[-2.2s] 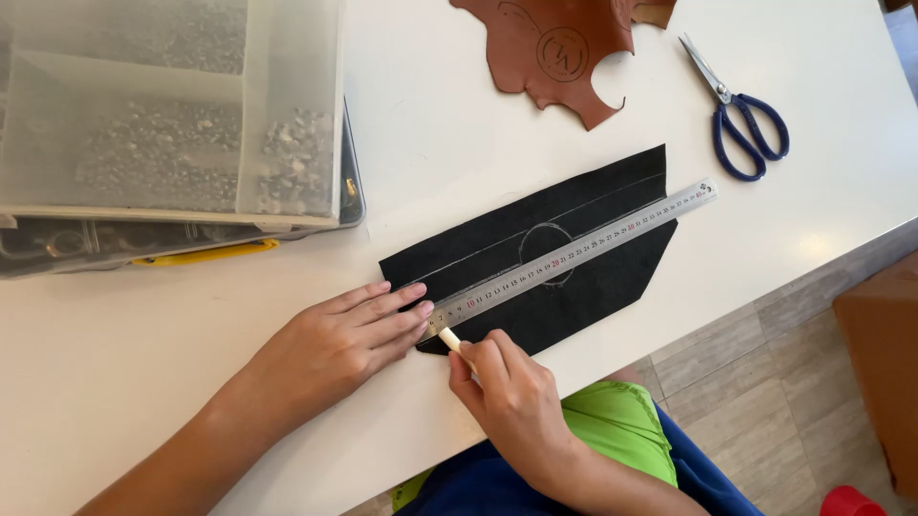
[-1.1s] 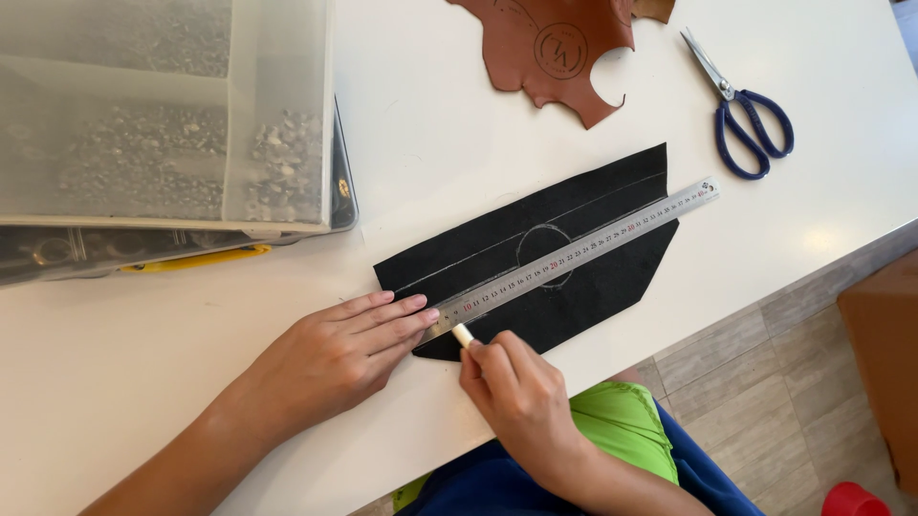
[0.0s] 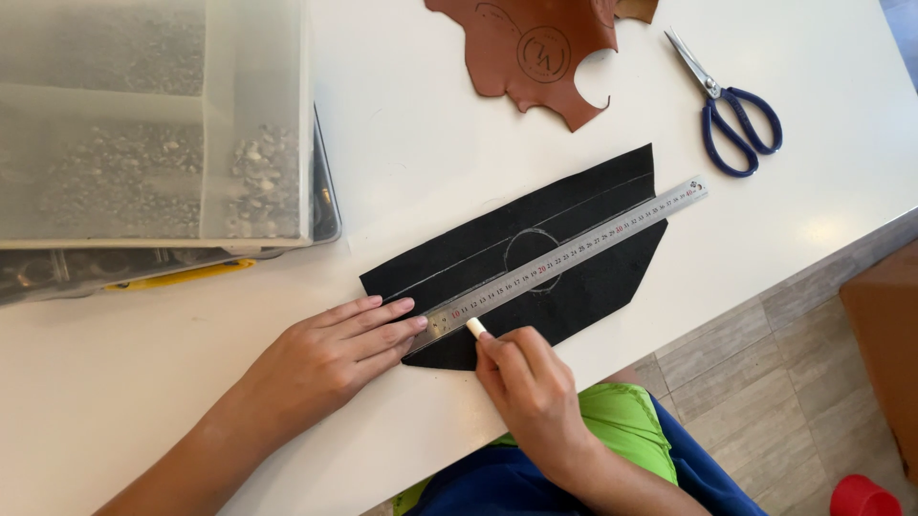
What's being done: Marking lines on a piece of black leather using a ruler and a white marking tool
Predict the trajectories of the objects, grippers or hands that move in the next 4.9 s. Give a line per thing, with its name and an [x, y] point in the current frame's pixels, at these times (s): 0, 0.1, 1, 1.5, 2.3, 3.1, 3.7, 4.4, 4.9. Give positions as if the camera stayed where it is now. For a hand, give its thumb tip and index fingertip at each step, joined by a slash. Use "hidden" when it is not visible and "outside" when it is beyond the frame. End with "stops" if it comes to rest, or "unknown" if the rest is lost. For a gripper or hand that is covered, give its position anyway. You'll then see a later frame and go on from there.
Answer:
steel ruler: [542, 269] [543, 268] [546, 264] [561, 261] [566, 251] [569, 251] [549, 265] [552, 264] [557, 257]
white marking tool: [485, 338] [486, 335] [611, 309] [627, 281] [590, 279] [687, 236] [730, 244] [622, 285] [638, 260]
left hand: [384, 351]/[416, 338] [383, 351]/[415, 339] [397, 346]/[415, 340] [519, 266]/[547, 265] [540, 264]/[559, 255] [535, 261]/[557, 260] [534, 260]/[544, 268] [531, 266]/[546, 269] [524, 264]/[545, 265]
right hand: [479, 345]/[488, 345] [483, 342]/[492, 342] [592, 305]/[611, 296] [610, 290]/[614, 267] [587, 278]/[598, 276] [677, 232]/[687, 227] [721, 231]/[737, 229] [608, 277]/[618, 275] [634, 263]/[645, 251]

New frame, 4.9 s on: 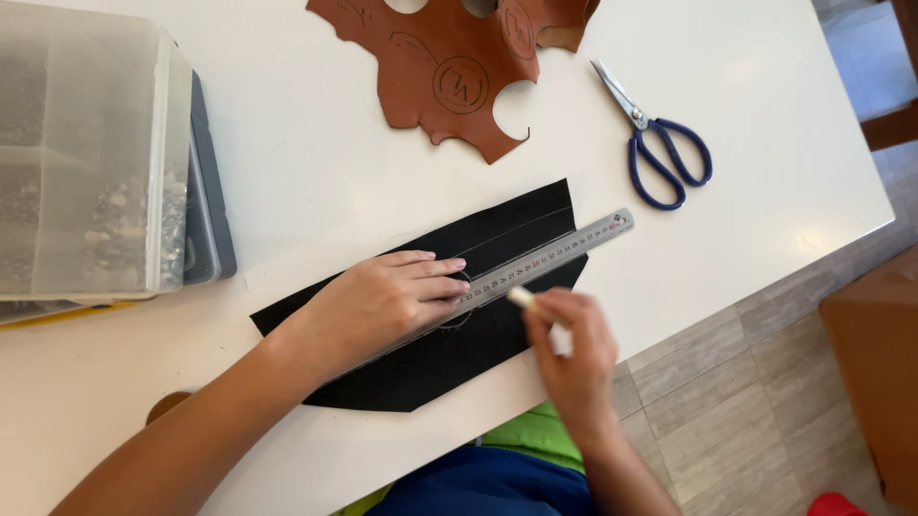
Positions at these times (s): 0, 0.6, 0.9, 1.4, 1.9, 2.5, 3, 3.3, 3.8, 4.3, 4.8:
steel ruler: [465, 298] [454, 312] [457, 311] [470, 336] stops
white marking tool: [535, 308] [580, 243] [570, 238] [601, 291] [601, 299] [603, 289] [601, 289] [602, 289] [600, 290] [600, 291] [611, 283]
left hand: [430, 305]/[453, 306] [320, 401]/[302, 383] [315, 386]/[300, 377] [329, 416]/[323, 412] [341, 417]/[332, 400] [349, 403]/[332, 391] [351, 405]/[334, 392] [339, 464]/[339, 402] [333, 420]/[343, 404] [344, 418]/[345, 403] [349, 432]/[346, 401]
right hand: [532, 310]/[540, 300] [579, 262]/[565, 247] [580, 262]/[568, 243] [599, 279]/[586, 279] [599, 281]/[578, 270] [583, 292]/[579, 276] [585, 294]/[580, 276] [583, 289]/[577, 272] [583, 292]/[577, 273] [584, 292]/[577, 274] [586, 289]/[582, 266]

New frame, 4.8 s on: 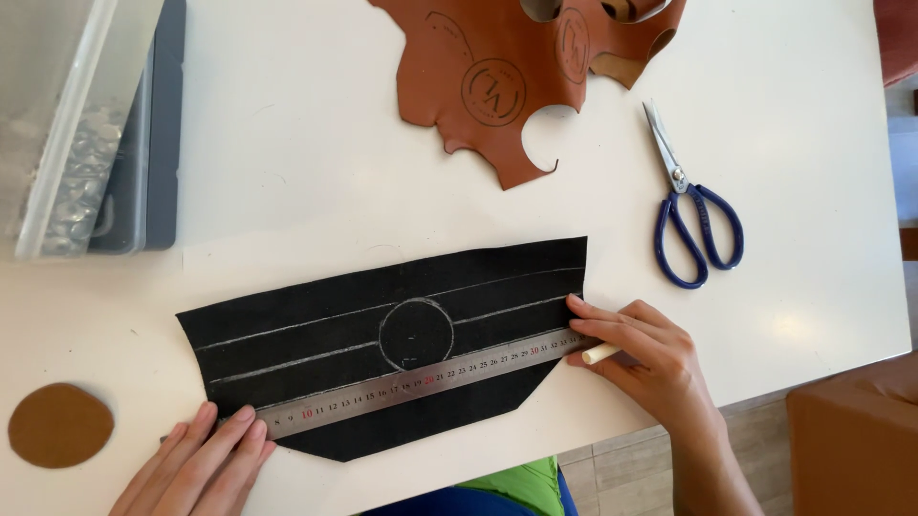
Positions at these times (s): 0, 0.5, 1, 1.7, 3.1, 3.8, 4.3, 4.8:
steel ruler: [427, 380] [428, 360] [429, 366] [407, 370] [405, 367] [405, 367] [409, 364] [415, 363]
white marking tool: [601, 353] [596, 343] [594, 345] [291, 458] [270, 434] [268, 437] [329, 419] [408, 403]
left hand: [259, 457]/[263, 421] [245, 433]/[258, 396] [275, 429]/[265, 403] [226, 402]/[264, 405] [222, 400]/[268, 394] [225, 397]/[266, 393] stops
right hand: [570, 351]/[574, 325] [580, 324]/[571, 313] [581, 352]/[580, 319] [282, 454]/[292, 441] [273, 443]/[281, 430] [268, 446]/[282, 436] [326, 426]/[339, 424] [404, 405]/[416, 406]

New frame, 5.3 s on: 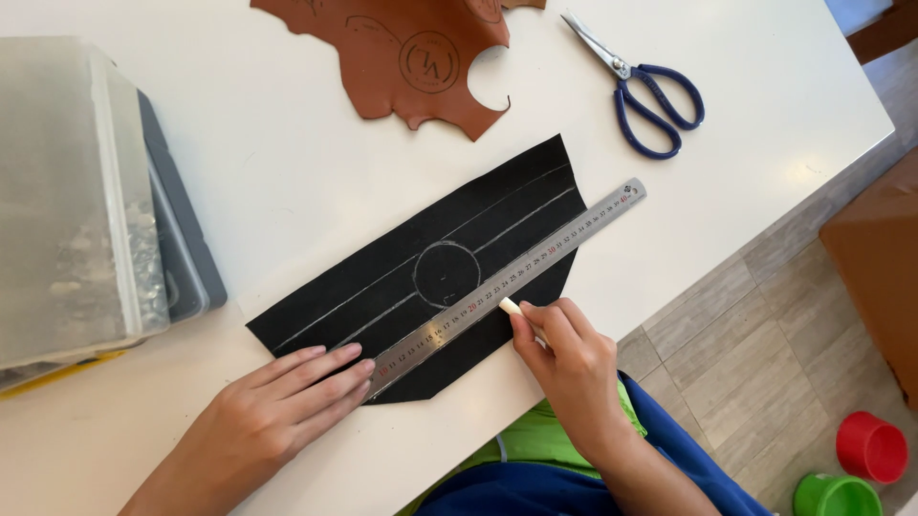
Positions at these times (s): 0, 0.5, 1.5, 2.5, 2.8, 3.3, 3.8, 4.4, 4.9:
white marking tool: [522, 318] [567, 288] [615, 275] [582, 285] [539, 311] [410, 414] [509, 377] [546, 328] [642, 284]
right hand: [518, 318]/[529, 325] [560, 285]/[566, 286] [603, 265]/[607, 261] [571, 273]/[577, 266] [530, 303]/[533, 297] [418, 434]/[420, 412] [510, 381]/[502, 368] [556, 327]/[545, 333] [634, 286]/[632, 277]

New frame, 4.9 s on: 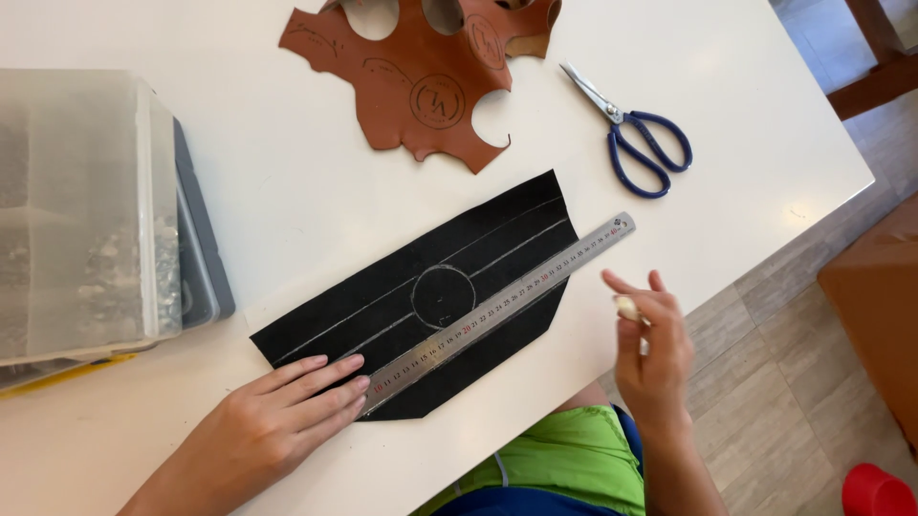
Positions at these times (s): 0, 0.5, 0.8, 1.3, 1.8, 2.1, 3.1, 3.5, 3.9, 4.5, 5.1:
steel ruler: [465, 331] [469, 333] [490, 336] [569, 246] [484, 252] stops
white marking tool: [630, 314] [564, 287] [547, 297] [659, 302] [573, 252] [568, 246] [567, 243] [567, 233] [571, 229] stops
left hand: [334, 416]/[363, 404] [373, 430]/[339, 395] [373, 424]/[341, 419] [449, 399]/[451, 327] [520, 373]/[469, 309] [484, 355]/[422, 276] [479, 346]/[408, 260] stops
right hand: [622, 315]/[620, 307] [546, 310]/[533, 279] [547, 318]/[553, 304] [628, 302]/[617, 291] [546, 271]/[526, 238] [547, 248]/[518, 236] [542, 245]/[520, 227] [540, 244]/[529, 226] [542, 245]/[537, 227] stops

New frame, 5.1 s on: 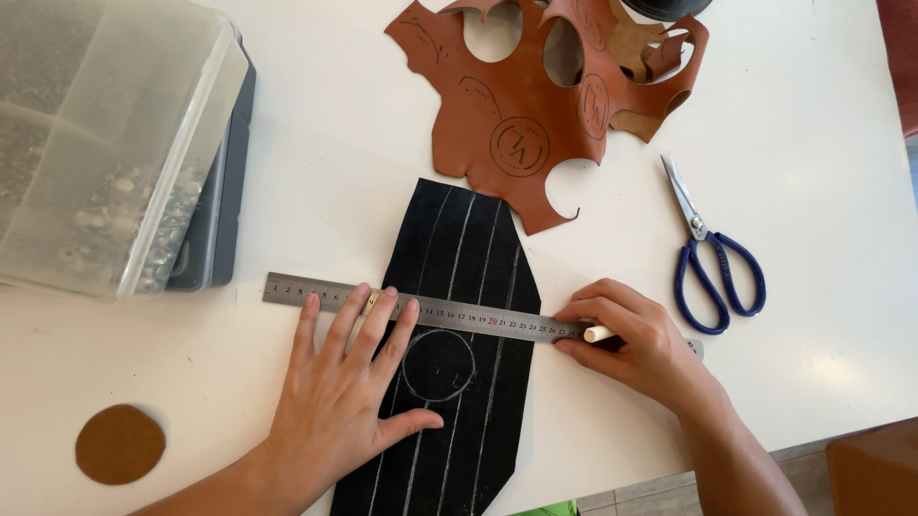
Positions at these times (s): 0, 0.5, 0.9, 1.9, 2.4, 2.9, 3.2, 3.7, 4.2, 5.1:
white marking tool: [600, 333] [600, 334] [600, 335] [396, 281] [371, 285] [402, 227] [454, 236] [548, 267] [531, 268] [404, 238]
left hand: [445, 419]/[412, 303] [445, 419]/[412, 304] [447, 420]/[418, 307] [454, 443]/[433, 325] stops
right hand: [560, 338]/[561, 321] [563, 341]/[560, 324] [562, 343]/[560, 327] [401, 269]/[397, 277] [368, 264]/[381, 275] [378, 278]/[397, 287] [429, 293]/[437, 291] [534, 304]/[534, 309] [517, 304]/[520, 302] [393, 276]/[402, 282]

